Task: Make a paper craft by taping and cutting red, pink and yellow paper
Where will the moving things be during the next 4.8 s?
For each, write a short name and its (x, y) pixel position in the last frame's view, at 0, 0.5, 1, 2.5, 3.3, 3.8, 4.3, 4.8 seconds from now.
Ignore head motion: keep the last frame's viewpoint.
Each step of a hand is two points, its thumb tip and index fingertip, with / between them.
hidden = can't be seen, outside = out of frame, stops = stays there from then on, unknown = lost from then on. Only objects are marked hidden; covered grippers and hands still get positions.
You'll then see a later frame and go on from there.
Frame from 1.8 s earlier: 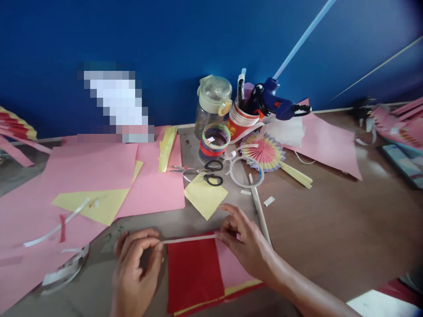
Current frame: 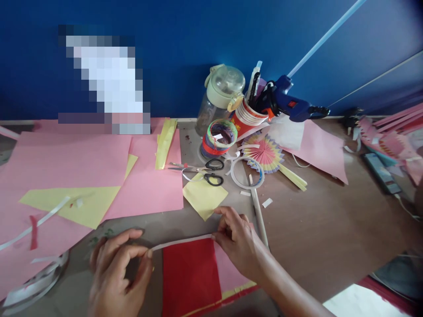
white double-sided tape strip: (183, 240) (183, 245) (185, 253) (183, 246) stops
left hand: (147, 251)/(146, 255) (146, 258)/(146, 262) (147, 262)/(147, 266) (146, 256)/(146, 260) (147, 254)/(148, 260) (151, 253)/(149, 261) (148, 255)/(149, 260) (147, 254)/(149, 260)
right hand: (220, 232)/(214, 216) (220, 235)/(212, 238) (222, 233)/(218, 241) (219, 234)/(215, 242) (222, 236)/(219, 244) (220, 234)/(216, 241) stops

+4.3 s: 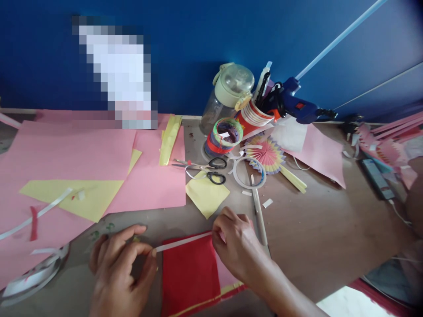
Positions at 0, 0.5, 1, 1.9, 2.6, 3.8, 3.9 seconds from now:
white double-sided tape strip: (184, 241) (184, 241) (185, 240) (185, 240) (189, 256) outside outside
red paper square: (190, 271) (190, 271) (190, 271) (190, 271) (190, 280) outside outside
pink sheet with yellow and red border: (225, 272) (225, 272) (225, 272) (225, 272) (225, 272) outside outside
left hand: (150, 250)/(151, 255) (149, 249)/(151, 255) (147, 248)/(151, 255) (148, 245)/(151, 254) (149, 279)/(156, 281) outside outside
right hand: (220, 230)/(216, 237) (218, 230)/(216, 235) (221, 228)/(218, 236) (222, 229)/(218, 236) (214, 242)/(197, 232) (261, 303)/(233, 278) outside/(232, 298)

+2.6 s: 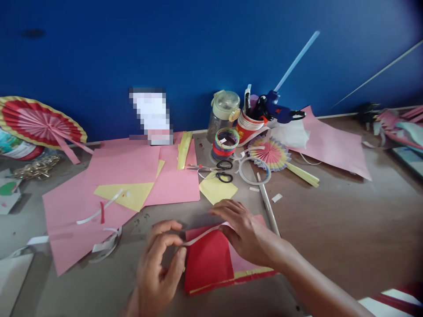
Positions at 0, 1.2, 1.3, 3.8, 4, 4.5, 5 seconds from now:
white double-sided tape strip: (204, 233) (235, 282) (238, 295) (259, 261) (250, 244) (245, 236) (242, 278)
red paper square: (208, 258) (221, 277) (226, 280) (224, 250) (217, 230) (217, 224) (223, 301)
pink sheet with yellow and red border: (240, 259) (257, 294) (270, 311) outside stops
left hand: (176, 247)/(181, 247) (189, 286)/(204, 313) (194, 293)/outside unknown
right hand: (225, 225)/(209, 216) (260, 261)/(238, 245) (257, 270)/(234, 252) (254, 299)/(248, 310) (245, 272)/(251, 291) (240, 250)/(247, 265) (271, 316)/outside

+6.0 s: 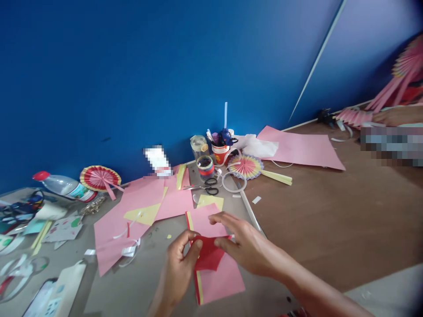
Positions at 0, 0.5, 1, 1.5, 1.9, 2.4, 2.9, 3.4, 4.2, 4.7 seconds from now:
white double-sided tape strip: (213, 237) (212, 245) (212, 243) (213, 239) (213, 231) (216, 219) (210, 203) (213, 205) (207, 211) (202, 210)
red paper square: (209, 253) (213, 267) (201, 269) (202, 264) (206, 258) (211, 225) (202, 211) (207, 213) (207, 231) (204, 234)
left hand: (202, 237)/(203, 247) (198, 239)/(198, 243) (187, 231)/(187, 233) (191, 227)/(190, 229) (190, 226)/(190, 229) (204, 235)/(207, 229) (204, 242)/(210, 237) (208, 241)/(212, 238) (199, 233)/(205, 233) (194, 233)/(199, 236)
right hand: (221, 239)/(209, 224) (227, 248)/(223, 256) (237, 253)/(230, 255) (238, 254)/(235, 260) (243, 232)/(241, 231) (215, 244)/(207, 249) (217, 238)/(211, 242) (218, 238)/(211, 244) (209, 230)/(208, 238) (204, 232)/(206, 240)

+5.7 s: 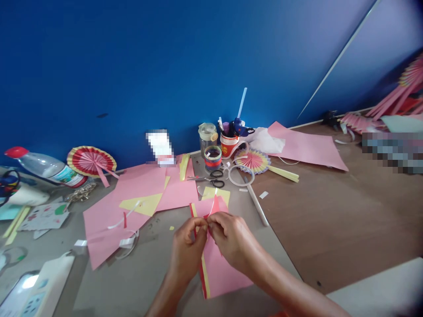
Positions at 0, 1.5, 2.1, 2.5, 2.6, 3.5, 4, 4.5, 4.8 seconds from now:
red paper square: (213, 216) (211, 227) (209, 232) (208, 236) (207, 236) (208, 234) (207, 236) stops
right hand: (216, 224)/(210, 234) (210, 223)/(213, 237) (210, 223)/(211, 238) (210, 222)/(212, 237) (210, 223)/(211, 237) (210, 222)/(209, 235) (210, 223)/(202, 231) stops

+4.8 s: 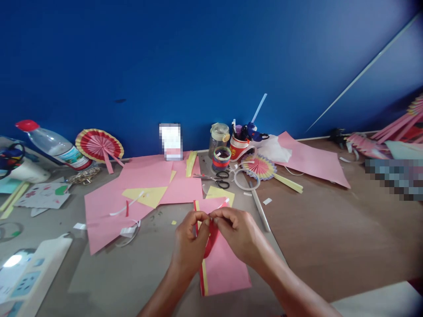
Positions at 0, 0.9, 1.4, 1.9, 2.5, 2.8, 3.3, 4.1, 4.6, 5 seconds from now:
white double-sided tape strip: (224, 203) (221, 203) (218, 202) (219, 203) (220, 202) (220, 203) stops
right hand: (218, 220)/(209, 226) (220, 218)/(215, 226) (218, 220)/(215, 230) (218, 220)/(220, 233) (218, 218)/(214, 230) (217, 218)/(216, 233) (217, 220)/(217, 234) (215, 221)/(211, 234) stops

